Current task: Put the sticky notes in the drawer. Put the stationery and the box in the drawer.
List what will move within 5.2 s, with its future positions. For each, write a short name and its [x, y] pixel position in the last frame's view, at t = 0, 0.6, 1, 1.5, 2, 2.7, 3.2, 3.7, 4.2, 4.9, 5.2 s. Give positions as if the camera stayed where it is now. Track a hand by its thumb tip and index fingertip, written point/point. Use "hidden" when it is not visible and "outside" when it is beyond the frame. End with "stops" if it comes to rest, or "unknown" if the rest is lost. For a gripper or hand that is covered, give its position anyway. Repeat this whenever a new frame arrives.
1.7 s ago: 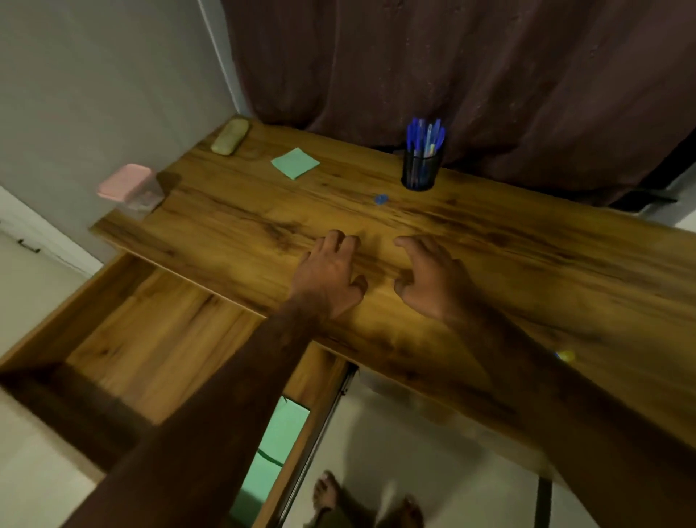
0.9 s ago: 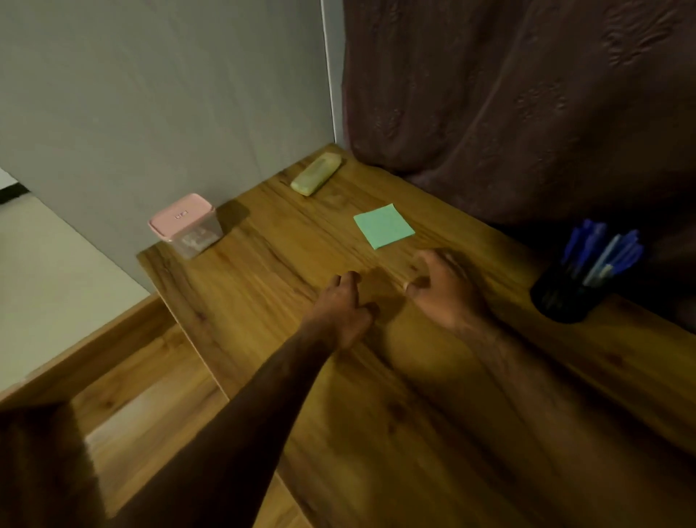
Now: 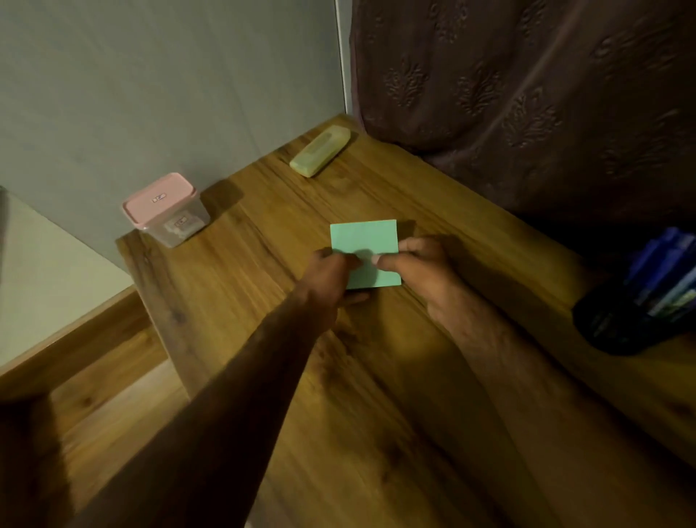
green sticky note pad: [365, 253] [252, 420] outside outside outside outside stops
blue and yellow glue stick: hidden hidden hidden hidden hidden hidden hidden outside outside [519, 361] [497, 380]
slim green-capped lead case: hidden hidden hidden outside outside hidden hidden outside outside [463, 401] [418, 421]
left hand: [360, 260]/[350, 253] [217, 449]/[230, 399] outside outside outside outside outside outside outside [473, 414]/[469, 396] [432, 417]/[439, 435]
right hand: [374, 258]/[380, 254] [260, 460]/[274, 430] outside outside outside outside outside outside outside [508, 364]/[493, 312] [507, 383]/[486, 358]

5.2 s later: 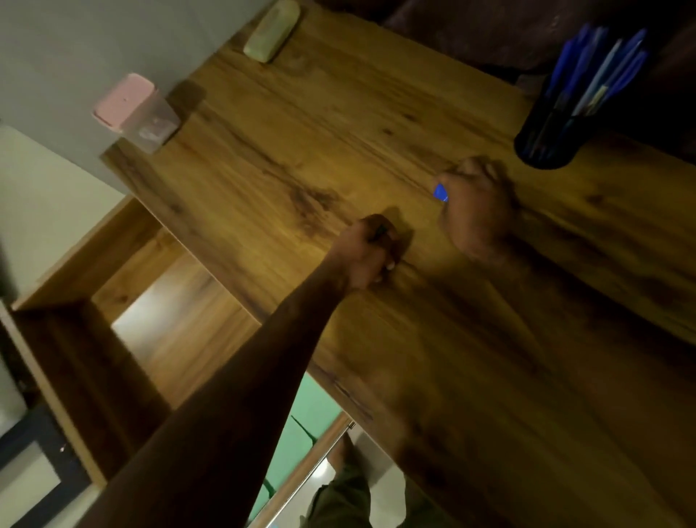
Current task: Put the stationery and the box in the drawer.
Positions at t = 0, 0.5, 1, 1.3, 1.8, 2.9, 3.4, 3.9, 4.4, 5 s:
blue and yellow glue stick: [442, 194] [251, 290] [79, 395] [92, 350] [139, 296] [150, 276] [155, 284] stops
slim green-capped lead case: [380, 232] [199, 324] [28, 421] [56, 369] [107, 314] [151, 310] stops
small blue eraser: hidden hidden [91, 384] [94, 340] [142, 299] hidden [152, 293] stops
clear box with pink lid: [136, 111] [136, 111] [136, 111] [136, 111] [136, 111] [136, 111] [136, 111] [139, 110] [142, 139] [113, 286]
left hand: [393, 232]/[399, 244] [219, 319]/[225, 313] [45, 413]/[62, 379] [62, 360]/[76, 337] [112, 308]/[116, 302] [115, 282]/[125, 270] [95, 234]/[107, 221] [79, 103]/[85, 84] [68, 130]/[86, 123] [29, 285]/[48, 282]
right hand: [455, 204]/[439, 189] [242, 298]/[231, 296] [89, 402]/[54, 386] [82, 361]/[73, 336] [129, 308]/[135, 291] [158, 270]/[165, 263] [152, 268]/[164, 249] [109, 137]/[127, 110] [99, 134]/[117, 142] [62, 298]/[75, 294]

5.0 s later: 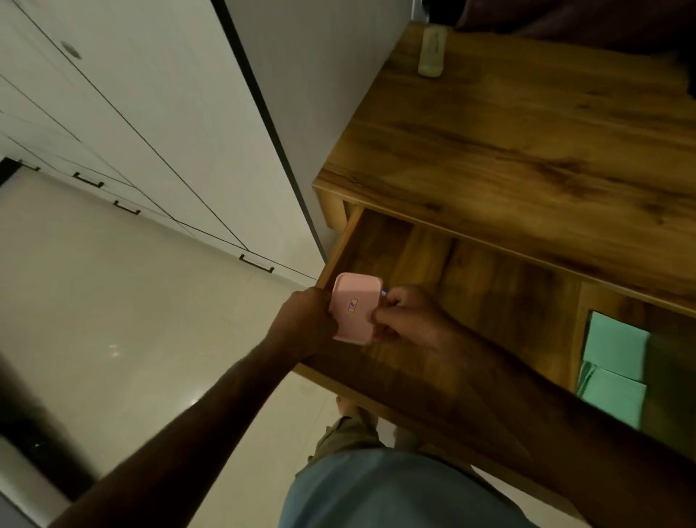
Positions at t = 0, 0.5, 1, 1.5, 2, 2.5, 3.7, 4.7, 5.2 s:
clear box with pink lid: [356, 308] [341, 326] [349, 340] stops
pale yellow oblong case: [433, 50] [433, 50] [433, 50] [433, 50] [433, 50] [433, 47] [413, 165] [372, 248] [375, 248]
left hand: [330, 313]/[334, 308] [332, 329]/[330, 312] [353, 314]/[350, 303] [425, 220]/[417, 176] [438, 85]/[425, 57] [421, 60]/[414, 67] [401, 184]/[406, 164] [376, 277]/[369, 263] [381, 296]/[382, 264]
right hand: [371, 315]/[374, 311] [345, 340]/[346, 342] [390, 317]/[391, 312] [422, 224]/[431, 189] [441, 78]/[451, 52] [430, 60]/[448, 43] [412, 194]/[424, 165] [386, 268]/[384, 268] [391, 313]/[400, 285]

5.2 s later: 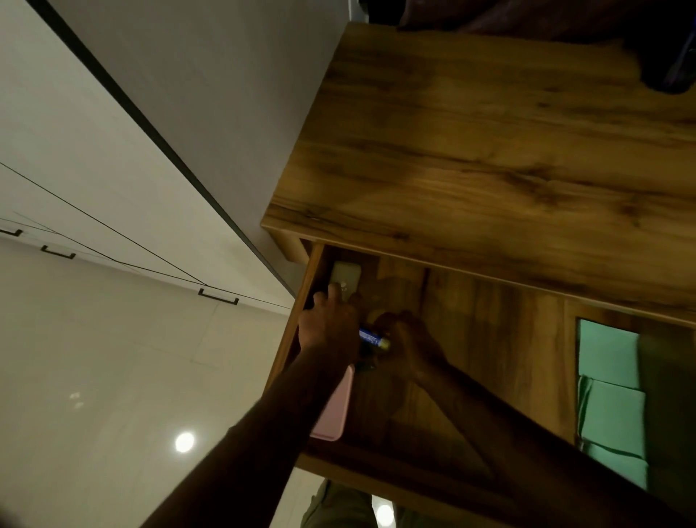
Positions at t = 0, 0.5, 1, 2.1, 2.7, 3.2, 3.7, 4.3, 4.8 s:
blue and yellow glue stick: [373, 339] [372, 325] [375, 298] [373, 290] [381, 282] [377, 284] [375, 294] [382, 300] [382, 300]
left hand: [358, 341]/[354, 304] [353, 327]/[349, 304] [351, 335]/[348, 306] [356, 328]/[348, 306] [353, 338]/[349, 305] [351, 340]/[350, 304] [354, 338]/[351, 296] [407, 330]/[396, 263] [481, 359]/[506, 280]
right hand: [371, 358]/[377, 322] [374, 335]/[375, 317] [387, 323]/[383, 296] [378, 309]/[375, 288] [370, 319]/[368, 306] [389, 299]/[384, 272] [389, 313]/[385, 275] [437, 328]/[443, 275] [510, 377]/[556, 315]

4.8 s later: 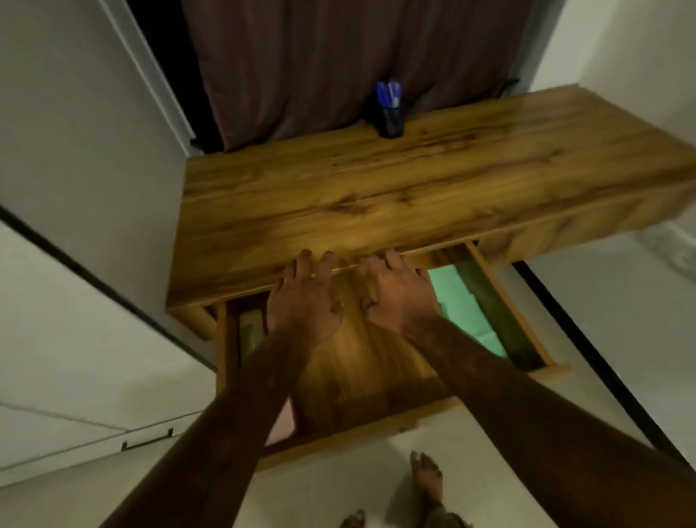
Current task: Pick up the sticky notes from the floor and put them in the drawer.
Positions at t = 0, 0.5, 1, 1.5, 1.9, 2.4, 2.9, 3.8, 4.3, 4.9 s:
left hand: [341, 301]/[327, 249] [526, 389]/[540, 319] outside outside outside outside outside outside outside outside
right hand: [362, 302]/[364, 256] [551, 397]/[589, 350] outside outside outside outside outside outside outside outside

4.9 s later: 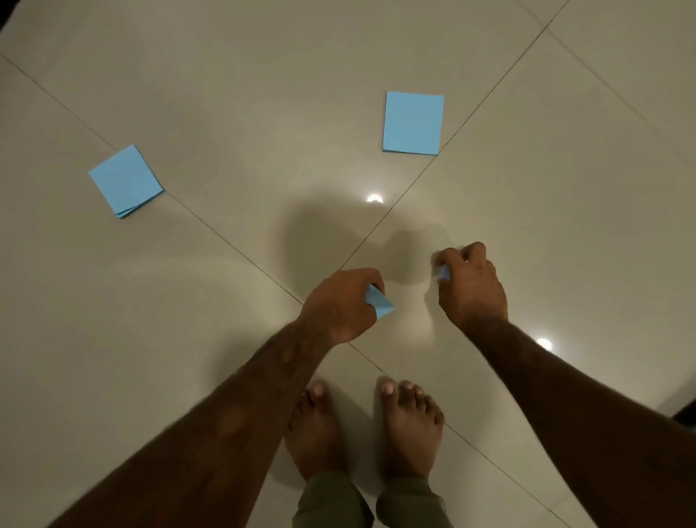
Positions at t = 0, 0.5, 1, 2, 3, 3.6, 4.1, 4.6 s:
blue sticky note pad: [377, 302] [288, 390] hidden hidden hidden hidden hidden hidden
small round blue container: [445, 272] [396, 346] hidden hidden hidden hidden hidden hidden
left hand: [370, 309]/[380, 295] [283, 378]/[279, 351] unknown
right hand: [447, 282]/[441, 263] [386, 383]/[360, 332] unknown

